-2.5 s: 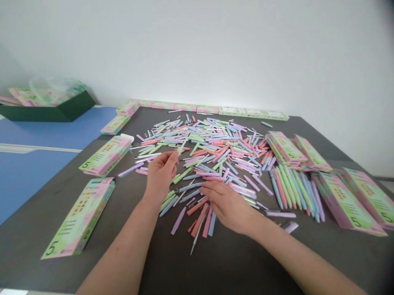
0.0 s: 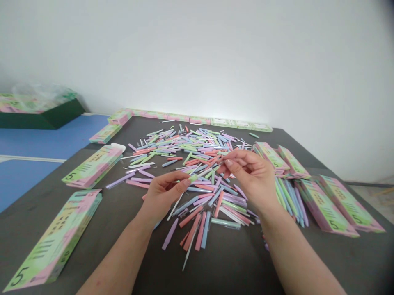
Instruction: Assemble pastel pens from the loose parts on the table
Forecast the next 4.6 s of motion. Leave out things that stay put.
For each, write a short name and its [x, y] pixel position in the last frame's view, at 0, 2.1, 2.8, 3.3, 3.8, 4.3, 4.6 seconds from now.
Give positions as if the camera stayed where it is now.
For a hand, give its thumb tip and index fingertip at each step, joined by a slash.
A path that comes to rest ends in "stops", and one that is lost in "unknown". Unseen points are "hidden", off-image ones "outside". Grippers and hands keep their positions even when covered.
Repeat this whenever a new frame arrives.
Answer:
green pen front section with refill: [195, 177] [169, 160] [171, 160] [170, 160] [167, 159] [168, 160] [170, 160]
left hand: [190, 183]/[190, 179] [167, 165]/[168, 168] [170, 166]/[171, 169] [168, 165]/[170, 169] [166, 163]/[168, 166] [167, 164]/[168, 170] [170, 165]/[171, 169]
right hand: [226, 161]/[225, 159] [191, 160]/[186, 161] [200, 172]/[200, 171] [200, 160]/[198, 163] [197, 158]/[198, 161] [187, 148]/[186, 149] [189, 147]/[188, 147]

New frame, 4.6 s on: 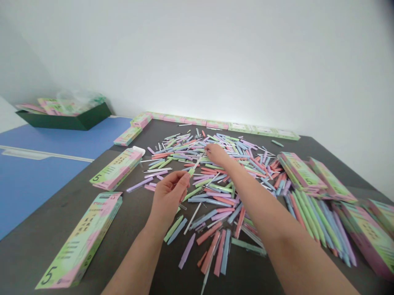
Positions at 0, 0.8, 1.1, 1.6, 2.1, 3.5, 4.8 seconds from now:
green pen front section with refill: [192, 170] [215, 190] [216, 191] [217, 192] [216, 192] [220, 200] [205, 199]
green pen barrel: [204, 152] [276, 173] [276, 179] [279, 174] [267, 180] [245, 193] [226, 196]
left hand: [192, 176]/[192, 179] [213, 198]/[212, 192] [212, 200]/[212, 194] [212, 200]/[212, 194] [212, 200]/[212, 194] [220, 206]/[220, 203] [215, 202]/[217, 196]
right hand: [206, 153]/[205, 153] [276, 174]/[269, 170] [274, 180]/[268, 175] [275, 179]/[268, 171] [272, 183]/[256, 173] [240, 202]/[238, 194] [231, 191]/[244, 207]

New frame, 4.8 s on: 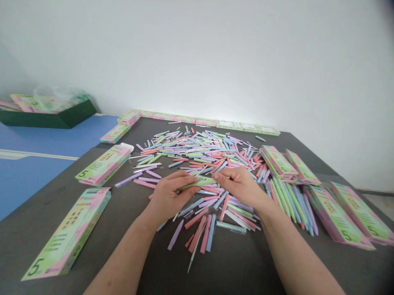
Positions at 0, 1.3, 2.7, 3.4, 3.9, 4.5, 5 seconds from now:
green pen front section with refill: [190, 186] [192, 183] [190, 181] [191, 180] [193, 171] [190, 173] [189, 170]
green pen barrel: [208, 182] [209, 180] [210, 177] [211, 176] [216, 167] [212, 174] [211, 170]
left hand: [199, 188]/[201, 183] [197, 186]/[200, 181] [195, 183]/[197, 179] [197, 183]/[197, 176] [185, 168]/[185, 174] [183, 168]/[182, 174] [177, 171]/[180, 169]
right hand: [211, 176]/[224, 191] [214, 176]/[220, 192] [220, 177]/[217, 175] [218, 177]/[212, 173] [228, 170]/[224, 174] [223, 176]/[230, 186] [221, 169]/[231, 178]

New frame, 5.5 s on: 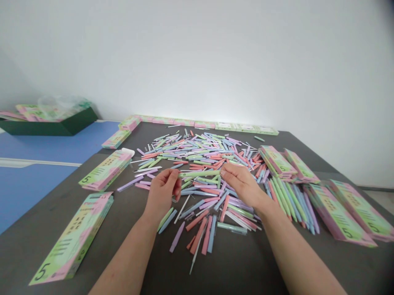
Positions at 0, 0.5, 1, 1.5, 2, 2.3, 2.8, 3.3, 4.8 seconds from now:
green pen front section with refill: [189, 174] [186, 172] [182, 173] [181, 175] [179, 172] [180, 172] [181, 173] [188, 175] [190, 180]
green pen barrel: [210, 173] [207, 173] [203, 178] [198, 183] [195, 186] [195, 185] [195, 189] [195, 188] [197, 196]
left hand: [181, 172]/[180, 177] [176, 172]/[179, 171] [173, 170]/[173, 164] [175, 169]/[176, 165] [184, 174]/[174, 158] [184, 176]/[177, 160] [185, 178]/[177, 159] [198, 189]/[186, 163] [190, 186]/[191, 169]
right hand: [220, 171]/[231, 182] [215, 172]/[227, 180] [212, 179]/[220, 189] [204, 186]/[212, 197] [203, 194]/[204, 200] [202, 197]/[207, 202] [201, 201]/[204, 205] [195, 199]/[194, 209] [199, 204]/[192, 207]

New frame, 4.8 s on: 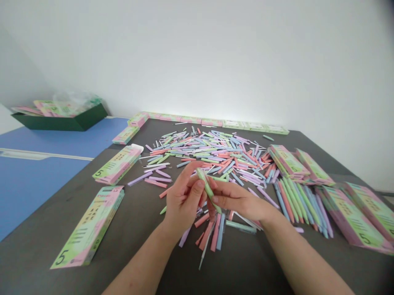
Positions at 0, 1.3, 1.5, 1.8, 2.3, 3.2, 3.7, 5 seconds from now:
green pen front section with refill: [202, 176] [207, 178] [214, 180] [258, 164] hidden hidden hidden hidden
green pen barrel: [210, 193] [224, 195] [225, 196] [266, 178] hidden hidden hidden hidden
left hand: [203, 183]/[204, 165] [211, 177]/[204, 169] [224, 188]/[215, 168] [212, 181]/[203, 165] [207, 180]/[203, 171] [202, 181]/[201, 172] [201, 181]/[202, 173] [198, 171]/[192, 172]
right hand: [211, 200]/[204, 204] [230, 202]/[228, 207] [227, 205]/[224, 205] [268, 184]/[266, 186] [305, 200]/[306, 203] [233, 171]/[222, 171] [231, 172]/[227, 172] [249, 175]/[239, 171]

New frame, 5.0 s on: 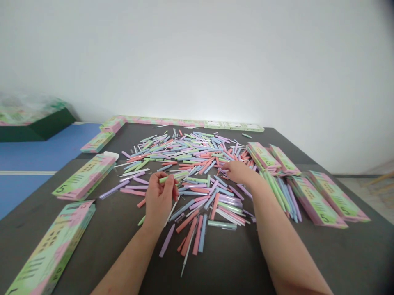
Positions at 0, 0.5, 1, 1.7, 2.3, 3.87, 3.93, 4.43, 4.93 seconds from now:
green pen tube: [169, 178] [163, 177] [162, 177] [180, 187] [193, 195] [194, 198] stops
left hand: [175, 176]/[170, 178] [167, 173]/[163, 176] [166, 174]/[162, 176] [185, 184]/[183, 188] [199, 198]/[197, 201] stops
right hand: [230, 174]/[220, 171] [215, 183]/[207, 185] [222, 177]/[215, 177] [192, 173]/[187, 162] [204, 187]/[195, 179] [211, 149]/[202, 141] [213, 149]/[205, 141] [196, 179]/[198, 167] unknown

